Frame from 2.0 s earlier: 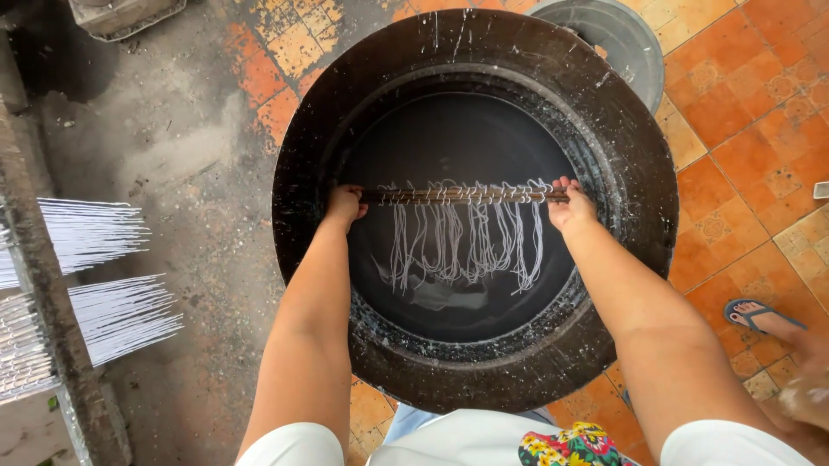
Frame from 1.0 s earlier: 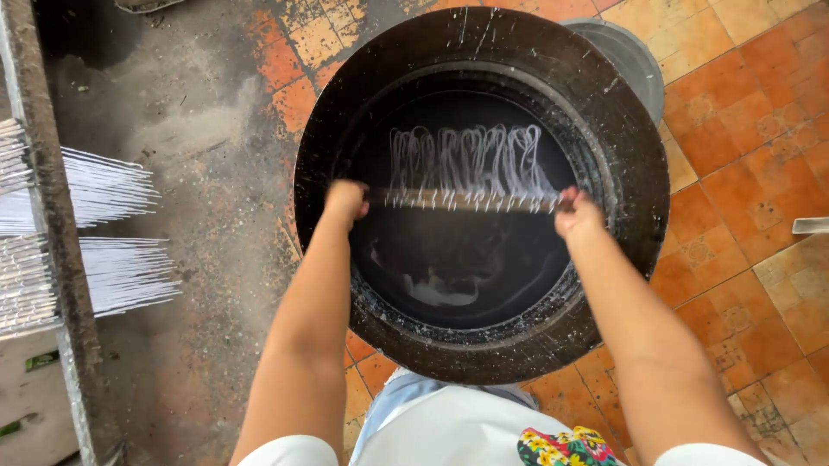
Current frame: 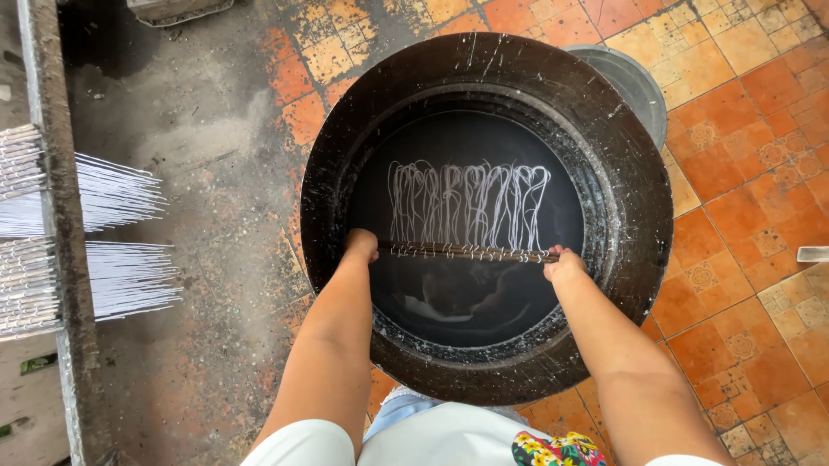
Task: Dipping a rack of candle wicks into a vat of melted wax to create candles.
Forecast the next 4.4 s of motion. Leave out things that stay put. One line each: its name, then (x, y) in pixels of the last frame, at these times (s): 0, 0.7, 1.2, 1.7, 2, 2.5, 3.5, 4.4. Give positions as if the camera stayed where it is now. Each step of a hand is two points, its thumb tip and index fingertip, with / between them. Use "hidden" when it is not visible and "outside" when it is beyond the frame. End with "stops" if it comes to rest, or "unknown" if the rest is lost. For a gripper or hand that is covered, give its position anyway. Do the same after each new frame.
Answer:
bundle of wooden rods with white wicks: (462, 251) (500, 236) (483, 204) (480, 202) (480, 204) (485, 184) (468, 259) (481, 204)
left hand: (371, 241)/(376, 248) (355, 216)/(366, 212) (382, 187)/(390, 185) (381, 190)/(389, 189) (386, 191)/(389, 192) (378, 170)/(384, 173) (376, 243)/(379, 243) (377, 196)/(385, 192)
right hand: (566, 252)/(569, 247) (678, 236)/(676, 227) (598, 204)/(598, 197) (588, 197)/(591, 194) (594, 197)/(592, 196) (615, 183)/(611, 177) (577, 259)/(575, 258) (600, 198)/(600, 191)

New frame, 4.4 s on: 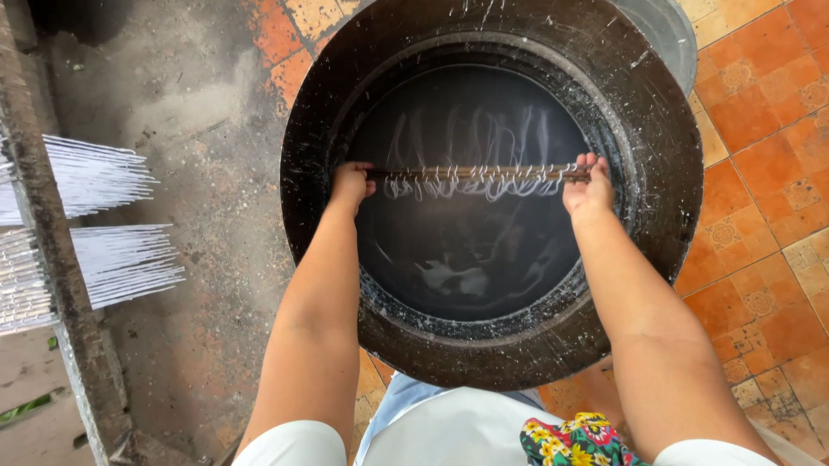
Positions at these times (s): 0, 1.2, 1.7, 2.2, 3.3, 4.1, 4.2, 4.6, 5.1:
bundle of wooden rods with white wicks: (473, 173) (480, 157) (481, 149) (494, 143) (474, 167) (474, 176) stops
left hand: (361, 169)/(371, 165) (368, 149)/(376, 145) (367, 143)/(374, 139) (332, 136)/(343, 127) (367, 158)/(372, 160) (367, 165)/(373, 167) stops
right hand: (602, 163)/(603, 154) (606, 148)/(605, 145) (612, 144)/(612, 136) (673, 131)/(674, 123) (600, 161)/(597, 154) (591, 172)/(590, 166) stops

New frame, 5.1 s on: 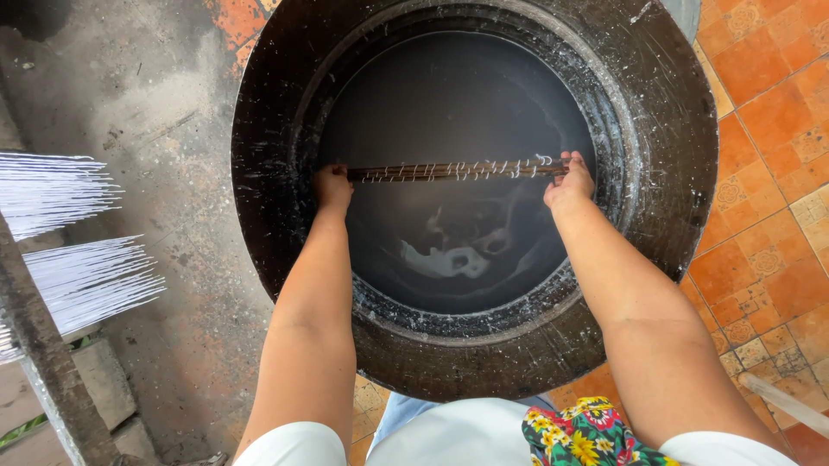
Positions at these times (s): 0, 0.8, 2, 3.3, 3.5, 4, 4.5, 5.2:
bundle of wooden rods with white wicks: (453, 171) (454, 174) (459, 248) (473, 380) (473, 380) (490, 373) stops
left hand: (341, 166)/(349, 168) (343, 170)/(349, 171) (267, 263)/(274, 253) (303, 399)/(302, 393) (299, 405)/(296, 403) (263, 370)/(240, 373) outside outside
right hand: (577, 157)/(576, 151) (577, 160)/(576, 154) (680, 207)/(680, 193) (661, 333)/(670, 333) (659, 326)/(667, 325) (736, 434)/(700, 423) outside outside

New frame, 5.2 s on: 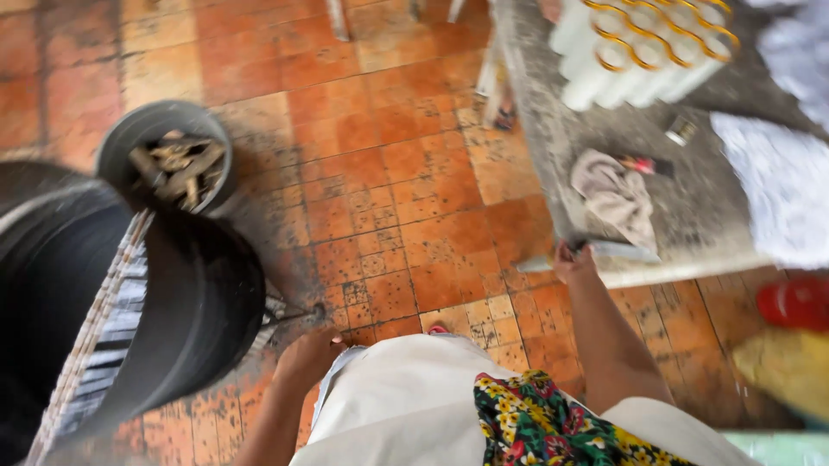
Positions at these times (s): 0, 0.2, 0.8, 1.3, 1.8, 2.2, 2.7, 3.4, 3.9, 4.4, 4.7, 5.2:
single wooden rod with white wicks: hidden hidden hidden hidden hidden hidden (11, 298) outside outside outside outside outside
black-handled knife: (611, 249) (603, 252) (237, 280) outside (6, 358) (26, 358) outside outside outside outside outside outside
left hand: (342, 345)/(340, 344) (340, 357)/(337, 353) (267, 319)/(258, 293) outside (56, 364)/(54, 360) (67, 363)/(70, 358) outside outside unknown
right hand: (590, 241)/(571, 240) (583, 246)/(572, 249) (296, 302)/(291, 297) (105, 373)/(77, 336) (86, 382)/(62, 337) (90, 380)/(69, 334) (81, 375)/(66, 330) (87, 368)/(62, 329) (88, 364)/(62, 324) (81, 365)/(57, 323) outside outside

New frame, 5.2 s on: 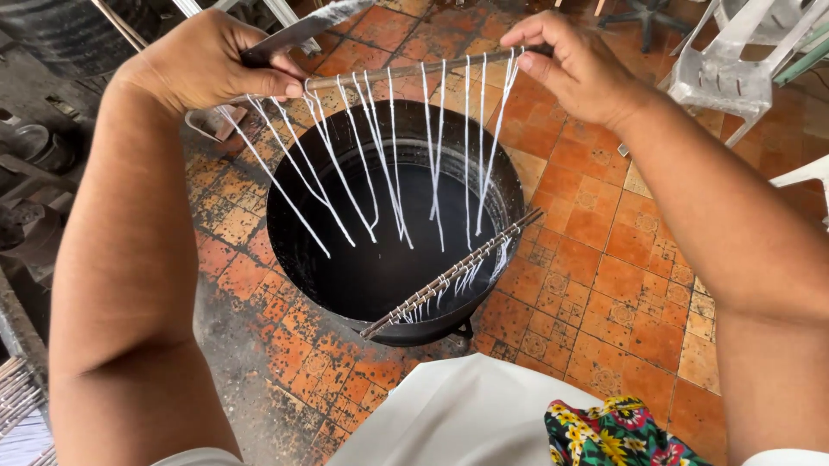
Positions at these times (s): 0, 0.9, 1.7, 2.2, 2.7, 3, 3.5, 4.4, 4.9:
single wooden rod with white wicks: (395, 84) outside outside outside outside outside outside outside outside
black-handled knife: (301, 31) hidden outside outside outside outside outside outside outside
left hand: (298, 95)/(302, 77) outside outside outside outside (547, 4)/(539, 1) outside outside outside
right hand: (521, 60)/(508, 41) outside outside outside outside outside outside outside outside

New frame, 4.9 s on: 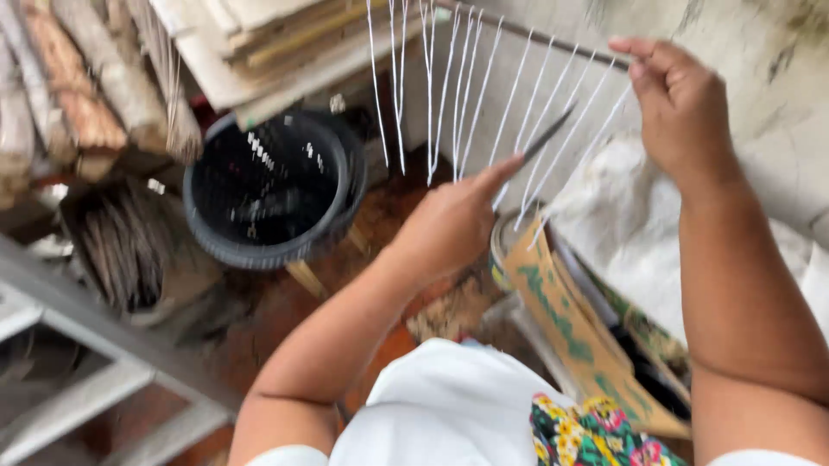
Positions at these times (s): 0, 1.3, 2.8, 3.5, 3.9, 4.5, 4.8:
single wooden rod with white wicks: (499, 39) outside outside outside outside outside outside
black-handled knife: (541, 140) (500, 62) outside (489, 62) (541, 3) (484, 48) outside
left hand: (481, 220)/(516, 167) (461, 55)/(492, 71) outside (462, 64)/(484, 65) (490, 30)/(516, 13) (455, 50)/(477, 53) outside
right hand: (632, 77)/(611, 57) outside outside outside outside outside outside

